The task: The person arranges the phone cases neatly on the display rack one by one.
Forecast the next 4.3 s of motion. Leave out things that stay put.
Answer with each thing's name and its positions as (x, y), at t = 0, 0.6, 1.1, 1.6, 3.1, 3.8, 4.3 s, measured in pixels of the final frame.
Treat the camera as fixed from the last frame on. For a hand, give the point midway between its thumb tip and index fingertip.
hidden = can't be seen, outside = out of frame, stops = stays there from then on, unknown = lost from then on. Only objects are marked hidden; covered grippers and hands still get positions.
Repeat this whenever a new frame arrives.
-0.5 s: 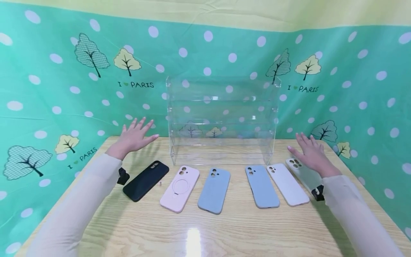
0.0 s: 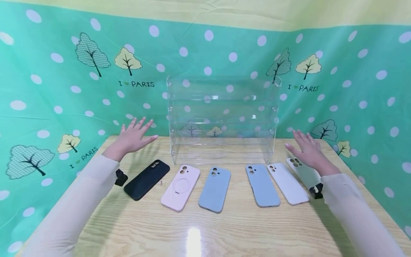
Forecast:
left hand: (151, 128) (148, 133) (149, 139) (154, 150) (156, 166) (157, 169) (155, 164)
right hand: (290, 137) (282, 135) (275, 135) (271, 138) (270, 140) stops

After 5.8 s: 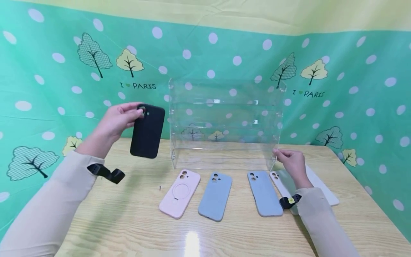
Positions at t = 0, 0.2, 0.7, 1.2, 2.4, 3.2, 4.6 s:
black phone case: (148, 131) (154, 116) (191, 100) (222, 71) (251, 65) (252, 79) (251, 78)
left hand: (141, 106) (145, 90) (185, 72) (210, 42) (243, 39) (247, 55) (206, 107)

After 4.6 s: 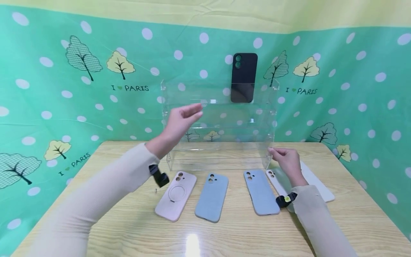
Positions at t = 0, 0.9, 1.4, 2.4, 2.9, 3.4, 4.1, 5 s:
pink phone case with ring stand: (176, 196) (176, 196) (176, 196) (177, 196) (177, 196) (177, 196) (177, 194) (185, 145)
left hand: (199, 108) (175, 175) (177, 179) (180, 181) (178, 179) (177, 176) (175, 170) (175, 120)

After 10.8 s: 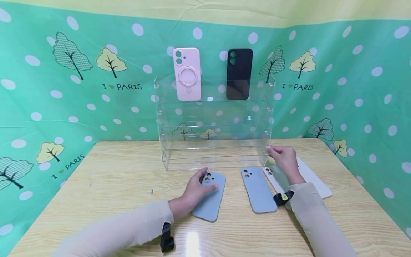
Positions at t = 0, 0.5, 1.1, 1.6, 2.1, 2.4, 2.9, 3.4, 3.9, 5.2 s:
gray-blue phone case: (209, 197) (210, 198) (211, 198) (210, 198) (204, 202) (202, 195) (198, 164) (192, 108) (185, 80) (188, 102)
left hand: (209, 178) (210, 181) (211, 181) (211, 180) (208, 175) (204, 168) (195, 136) (181, 79) (165, 53) (175, 80)

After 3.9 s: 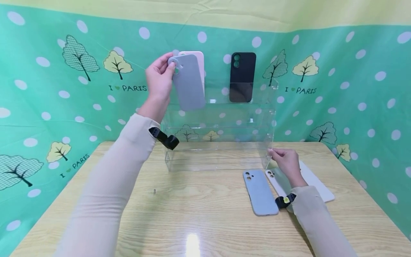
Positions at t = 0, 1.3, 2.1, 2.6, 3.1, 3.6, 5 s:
gray-blue phone case: (189, 82) (192, 104) stops
left hand: (171, 56) (179, 82) (175, 84) (163, 108) (158, 134) (158, 141) (161, 147)
right hand: (268, 150) (268, 149) (269, 149) (269, 149) (281, 150) (296, 160) (297, 166)

